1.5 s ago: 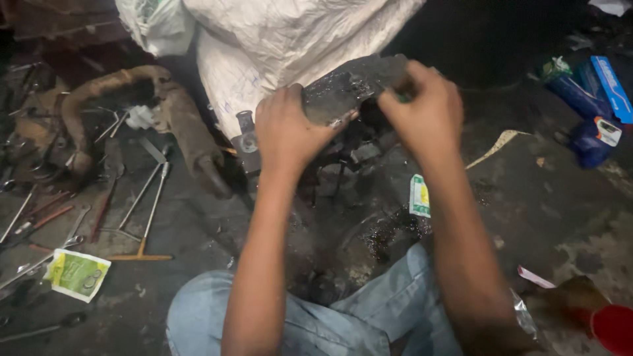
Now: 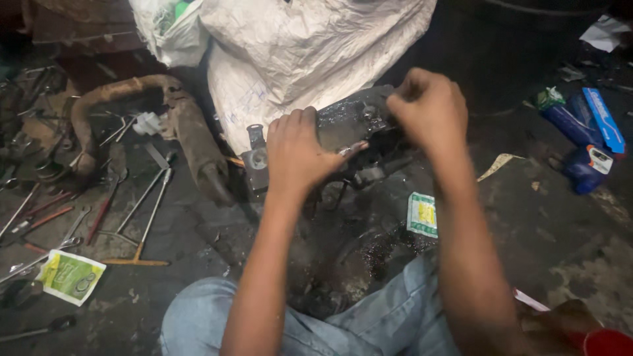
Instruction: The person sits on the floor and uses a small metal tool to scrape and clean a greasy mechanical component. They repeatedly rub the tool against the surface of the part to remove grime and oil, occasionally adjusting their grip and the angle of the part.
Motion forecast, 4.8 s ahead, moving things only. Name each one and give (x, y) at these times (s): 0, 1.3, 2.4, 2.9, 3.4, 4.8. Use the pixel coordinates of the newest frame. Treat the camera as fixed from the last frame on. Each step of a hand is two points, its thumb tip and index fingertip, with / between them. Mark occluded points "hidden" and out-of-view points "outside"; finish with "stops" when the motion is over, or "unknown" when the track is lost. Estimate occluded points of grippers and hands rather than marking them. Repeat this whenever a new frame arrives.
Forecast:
greasy metal engine casing: (341, 131) (353, 132) (368, 140) (376, 151) (417, 152) (356, 147)
green-handled screwdriver: (401, 99) (411, 107) (437, 142) (422, 129) (503, 160) (425, 149)
left hand: (363, 147)/(313, 118) (375, 147)/(323, 120) (390, 157)/(338, 119) (400, 173)/(359, 125) (440, 172)/(398, 116) (372, 168)/(322, 125)
right hand: (393, 103)/(406, 98) (406, 112)/(420, 107) (428, 143)/(435, 139) (414, 126)/(425, 124) (491, 152)/(502, 148) (415, 147)/(422, 149)

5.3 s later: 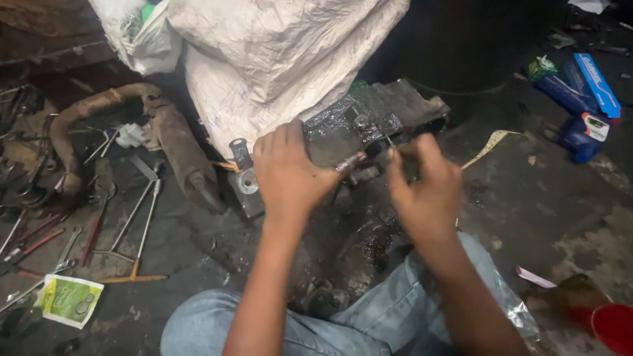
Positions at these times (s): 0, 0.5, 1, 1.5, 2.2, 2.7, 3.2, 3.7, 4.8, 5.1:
green-handled screwdriver: (402, 158) (411, 154) (417, 154) (420, 156) (428, 149) (424, 142) (422, 138) (448, 133) (448, 141) (448, 143)
right hand: (395, 152)/(409, 156) (410, 148)/(421, 152) (409, 153)/(419, 156) (417, 145)/(427, 155) (417, 147)/(428, 151) (412, 139)/(422, 146) (410, 130)/(417, 132) (441, 127)/(454, 133) (443, 142)/(436, 127) (444, 145)/(437, 132)

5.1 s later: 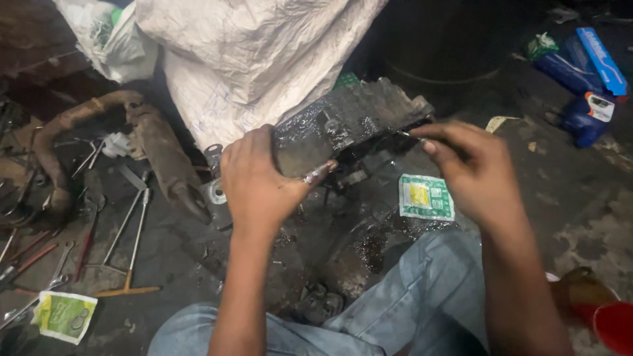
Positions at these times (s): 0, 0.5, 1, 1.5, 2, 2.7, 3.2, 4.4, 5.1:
greasy metal engine casing: (318, 143) (322, 144) (319, 145) (324, 149) (323, 149) (326, 163) (317, 152) (316, 152) (312, 148)
green-handled screwdriver: (427, 141) (428, 140) (411, 123) (416, 118) (420, 119) (434, 76) (401, 128) (407, 117) (391, 98)
left hand: (333, 166)/(271, 132) (334, 170)/(272, 132) (334, 171)/(271, 134) (335, 177)/(273, 131) (336, 175)/(273, 129) (327, 189)/(274, 134) (322, 179)/(272, 128) stops
right hand: (423, 144)/(415, 129) (418, 145)/(409, 130) (414, 129)/(407, 117) (421, 125)/(413, 115) (427, 121)/(418, 113) (434, 87)/(427, 76) (403, 131)/(396, 124) (409, 130)/(404, 126) (392, 118)/(387, 114)

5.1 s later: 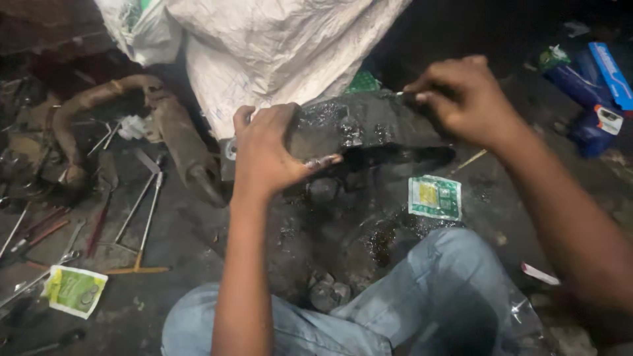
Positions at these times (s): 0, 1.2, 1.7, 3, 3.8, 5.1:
green-handled screwdriver: (415, 94) (399, 119) (412, 107) (423, 110) (408, 95) (430, 170)
left hand: (339, 164)/(295, 110) (341, 165)/(296, 111) (344, 165)/(298, 111) (344, 163)/(299, 109) (342, 166)/(297, 110) (342, 146)/(292, 105)
right hand: (415, 113)/(410, 109) (411, 114)/(403, 108) (419, 113)/(413, 106) (430, 115)/(428, 108) (412, 102)/(415, 93) (423, 190)/(419, 172)

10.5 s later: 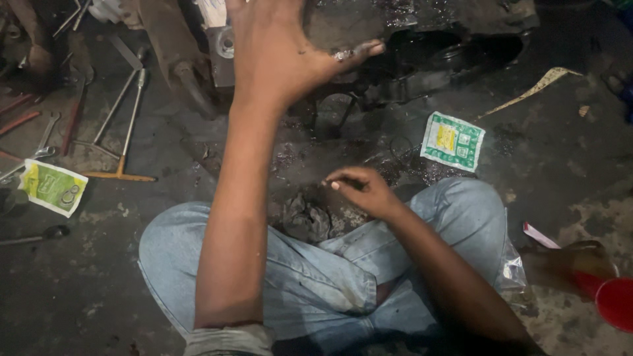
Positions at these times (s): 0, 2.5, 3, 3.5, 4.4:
greasy metal engine casing: hidden hidden (379, 62) (366, 42) (350, 51)
green-handled screwdriver: (344, 183) (317, 197) (312, 186) (335, 197) (330, 177)
right hand: (334, 187)/(328, 182) (311, 206)/(311, 197) (307, 198)/(310, 174) (345, 163)/(312, 168) (330, 185)/(324, 171)

